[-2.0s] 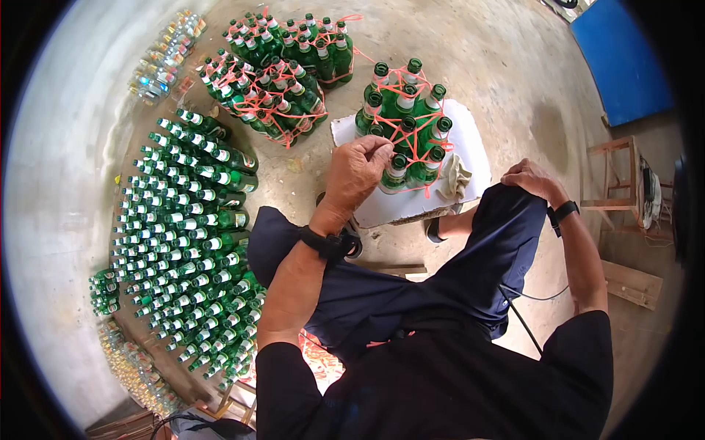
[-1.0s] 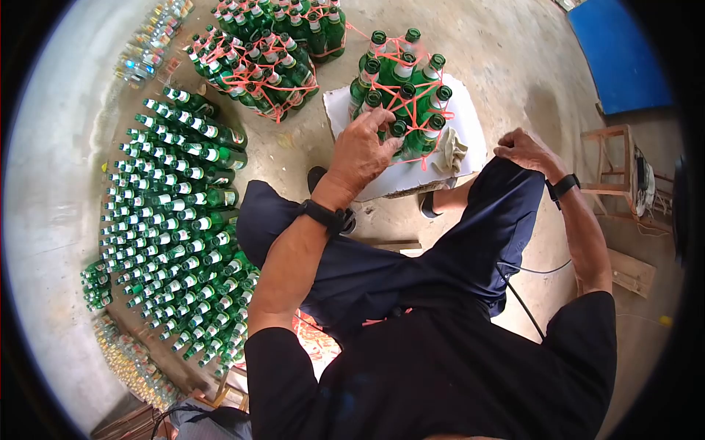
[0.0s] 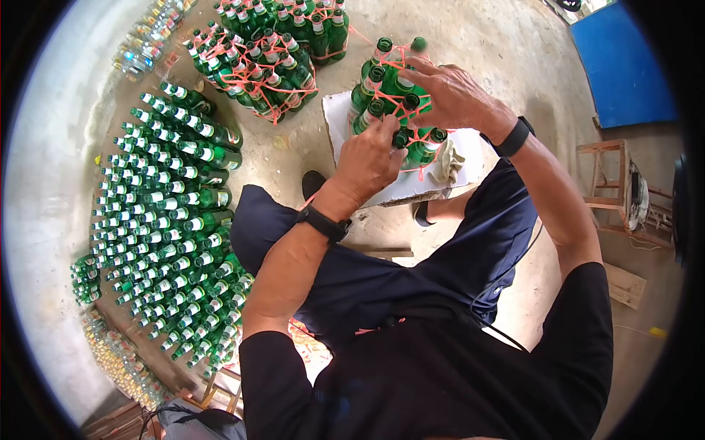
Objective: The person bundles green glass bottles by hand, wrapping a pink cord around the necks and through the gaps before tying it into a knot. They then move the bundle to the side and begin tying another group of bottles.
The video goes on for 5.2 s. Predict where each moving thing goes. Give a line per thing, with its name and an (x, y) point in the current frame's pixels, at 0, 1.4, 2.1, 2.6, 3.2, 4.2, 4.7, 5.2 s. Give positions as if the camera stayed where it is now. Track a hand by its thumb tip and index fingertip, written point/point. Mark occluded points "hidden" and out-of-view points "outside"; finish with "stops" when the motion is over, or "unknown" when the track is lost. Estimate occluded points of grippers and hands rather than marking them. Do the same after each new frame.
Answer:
bundle of green glass bottles tied with pink cord: (399, 108) (395, 104) (385, 110) (383, 109) (378, 105) (382, 101) (395, 109) (398, 111)
left hand: (400, 152)/(394, 128) (403, 154)/(395, 127) (400, 149)/(396, 130) (398, 145)/(394, 130) (406, 145)/(400, 134) (406, 103)/(400, 102) outside outside/(566, 430)
right hand: (420, 119)/(401, 69) (403, 119)/(400, 82) (402, 112)/(411, 95) (399, 110)/(401, 87) (392, 112)/(400, 97) (404, 111)/(405, 97) (397, 107)/(411, 97) (396, 109)/(411, 98)

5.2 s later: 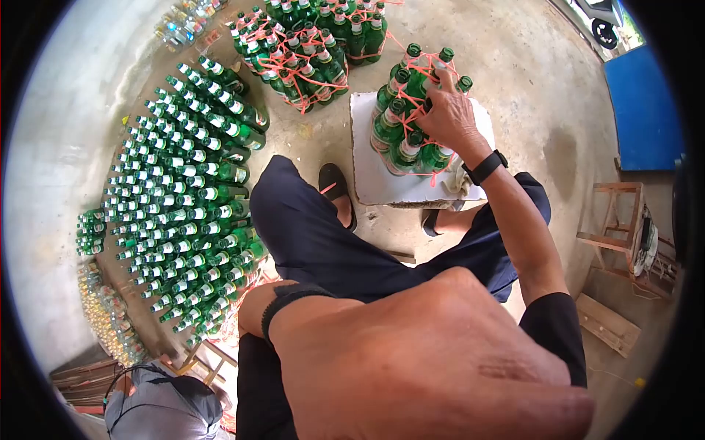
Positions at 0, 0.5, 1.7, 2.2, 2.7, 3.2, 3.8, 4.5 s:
bundle of green glass bottles tied with pink cord: (419, 114) (419, 116) (406, 105) (391, 110) (392, 110) (390, 112) (382, 115) (386, 119)
left hand: outside/(539, 427) outside/(541, 439) (421, 142)/(428, 145) (394, 128)/(401, 131) (399, 134)/(398, 136) (406, 141)/(406, 140) (403, 146)/(403, 148) (406, 149)/(404, 149)
right hand: (416, 111)/(432, 102) (416, 109)/(432, 100) (420, 109)/(424, 90) (417, 111)/(423, 97) (417, 112)/(426, 102) (417, 113)/(428, 102) (426, 108)/(423, 83) (431, 92)/(430, 87)

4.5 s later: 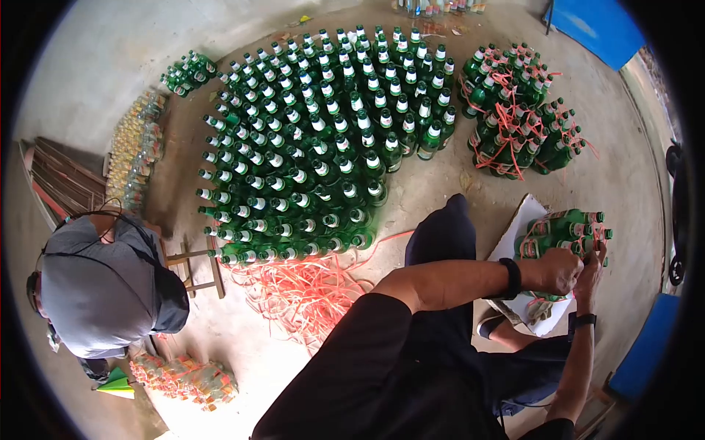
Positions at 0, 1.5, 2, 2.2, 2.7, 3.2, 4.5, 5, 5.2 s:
bundle of green glass bottles tied with pink cord: (560, 246) (567, 245) (569, 245) (569, 243) (568, 242) (571, 241) (560, 247) (549, 251) (540, 249)
left hand: (569, 283)/(566, 281) (576, 268)/(574, 266) (576, 271)/(573, 270) (579, 277)/(577, 275) (579, 277)/(576, 273) (581, 278)/(577, 275) (583, 271)/(579, 266) (592, 238)/(587, 237) (587, 215)/(581, 216)
right hand: (587, 251)/(588, 247) (576, 258)/(583, 259) (577, 263)/(584, 258) (582, 261)/(583, 262) (581, 260)/(584, 259) (579, 260)/(584, 260) (566, 271)/(570, 261) (553, 271)/(561, 248) (545, 269)/(552, 252)

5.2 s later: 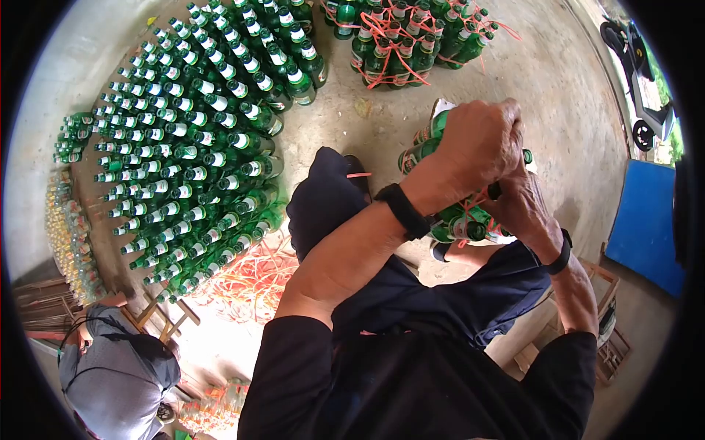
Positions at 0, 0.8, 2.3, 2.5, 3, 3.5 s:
bundle of green glass bottles tied with pink cord: (463, 176) (418, 119) (397, 115) (395, 117) (404, 110) (393, 104)
left hand: (517, 125)/(509, 127) (368, 15)/(380, 23) (391, 16)/(404, 27) (390, 15)/(404, 24) (393, 14)/(407, 26) (383, 16)/(397, 25)
right hand: (477, 201)/(480, 176) (429, 135)/(446, 120) (381, 115)/(386, 112) (377, 115)/(383, 111) (383, 105)/(393, 101) (365, 98)/(377, 95)

